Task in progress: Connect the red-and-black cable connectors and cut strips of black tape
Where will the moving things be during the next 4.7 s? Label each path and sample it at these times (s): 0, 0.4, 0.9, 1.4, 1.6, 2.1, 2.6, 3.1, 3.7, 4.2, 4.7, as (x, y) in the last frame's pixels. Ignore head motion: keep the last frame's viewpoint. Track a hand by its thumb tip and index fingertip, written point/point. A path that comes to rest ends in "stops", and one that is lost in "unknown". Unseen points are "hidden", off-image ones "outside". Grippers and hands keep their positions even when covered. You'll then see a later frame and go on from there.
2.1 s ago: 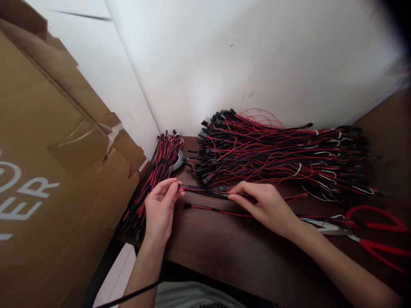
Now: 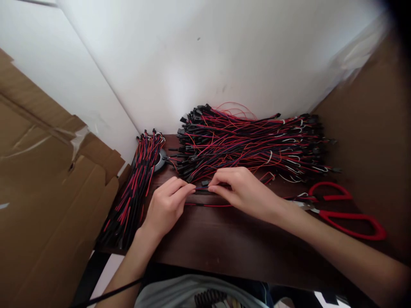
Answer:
red-and-black cable with connector: (202, 187) (205, 195) (208, 193) (206, 194) (206, 194) (209, 202) (209, 201) (206, 200) (207, 199) (207, 200) (211, 207)
red-and-black cable with connector: (200, 204) (200, 204) (200, 204) (200, 204) (200, 204) (200, 204) (200, 204) (200, 204) (200, 204) (200, 204) (204, 212)
left hand: (192, 190)/(199, 189) (197, 199)/(204, 199) (202, 199)/(208, 198) (197, 195)/(202, 196) (196, 195)/(202, 195) (200, 202)/(205, 202) (203, 201)/(206, 200) (205, 202)/(209, 201) (197, 200)/(203, 200) (197, 199)/(202, 201) (205, 206)/(210, 206)
right hand: (210, 187)/(212, 194) (228, 195)/(229, 203) (241, 195)/(236, 196) (230, 196)/(234, 203) (227, 191)/(239, 204) (228, 198)/(234, 204) (227, 197)/(230, 201) (212, 203)/(203, 201) (231, 199)/(235, 208) (235, 201)/(233, 206) (240, 203)/(242, 211)

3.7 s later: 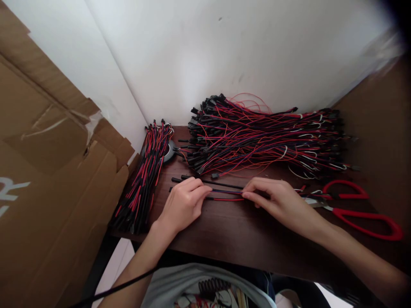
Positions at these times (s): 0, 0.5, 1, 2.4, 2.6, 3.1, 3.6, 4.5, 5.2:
red-and-black cable with connector: (217, 191) (217, 192) (220, 199) (213, 197) (212, 197) (211, 197) (211, 197) (210, 198) (211, 194)
left hand: (208, 190)/(212, 191) (207, 190)/(211, 192) (214, 198)/(219, 197) (185, 197)/(188, 194) (183, 197)/(188, 190) (182, 197)/(183, 192) (183, 201)/(183, 199) (181, 199)/(184, 198) (180, 198)/(184, 194)
right hand: (243, 192)/(245, 201) (246, 194)/(243, 198) (250, 196)/(252, 204) (251, 201)/(248, 204) (252, 202)/(249, 204) (251, 202)/(249, 205) (252, 202)/(250, 206) (253, 202)/(247, 202) (253, 199)/(249, 201)

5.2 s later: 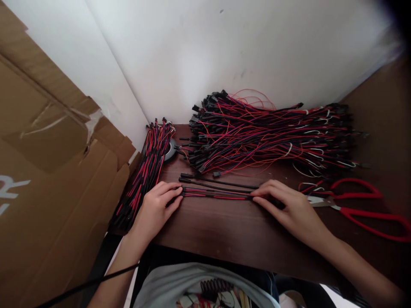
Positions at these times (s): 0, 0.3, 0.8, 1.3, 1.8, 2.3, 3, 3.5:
red-and-black cable with connector: (213, 192) (213, 192) (213, 191) (239, 190) (244, 192) stops
red-and-black cable with connector: (210, 196) (211, 196) (212, 195) (244, 202) stops
left hand: (181, 196)/(186, 192) (182, 195)/(185, 192) (184, 196)/(185, 192) (236, 194)/(236, 188) (240, 191)/(239, 198) stops
right hand: (256, 197)/(252, 200) (258, 196)/(255, 200) (258, 196)/(258, 201) (258, 194)/(257, 197) (261, 192)/(258, 195) (268, 190)/(257, 197) (266, 194)/(258, 197) (270, 192)/(258, 194)

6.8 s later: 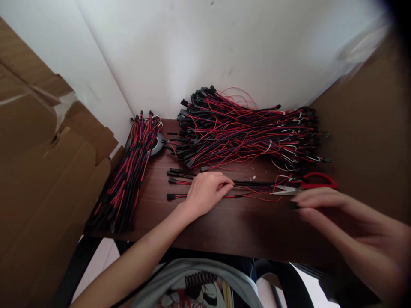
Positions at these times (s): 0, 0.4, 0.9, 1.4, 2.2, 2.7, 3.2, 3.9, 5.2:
strip of black tape: (293, 205) (259, 204) (258, 215) (244, 194) (245, 180) (237, 180) (244, 182) (255, 172) (247, 177)
right hand: (295, 210)/(290, 207) (262, 206)/(261, 205) (262, 213)/(259, 215) (244, 197)/(243, 187) (246, 178)/(248, 177) (237, 185)/(235, 187) (245, 185)/(246, 188) (256, 173)/(258, 174) (248, 175)/(248, 176)

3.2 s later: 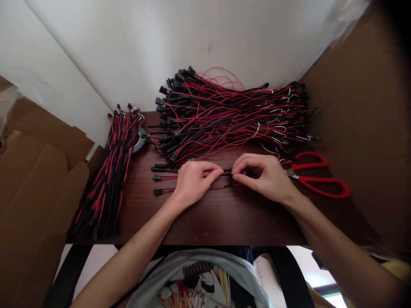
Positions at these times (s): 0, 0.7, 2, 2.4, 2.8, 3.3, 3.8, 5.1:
strip of black tape: (231, 172) (240, 161) (234, 167) (241, 160) (221, 155) (227, 156) (231, 156) (227, 169)
right hand: (232, 175)/(233, 178) (241, 162)/(244, 163) (235, 164)/(236, 166) (240, 159)/(243, 159) (221, 162)/(221, 154) (225, 174)/(228, 155) (229, 169)/(231, 158) (227, 167)/(230, 166)

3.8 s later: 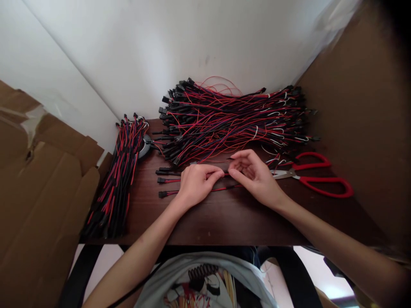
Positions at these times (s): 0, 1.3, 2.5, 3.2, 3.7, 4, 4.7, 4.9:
strip of black tape: (231, 158) (228, 170) hidden (227, 170) stops

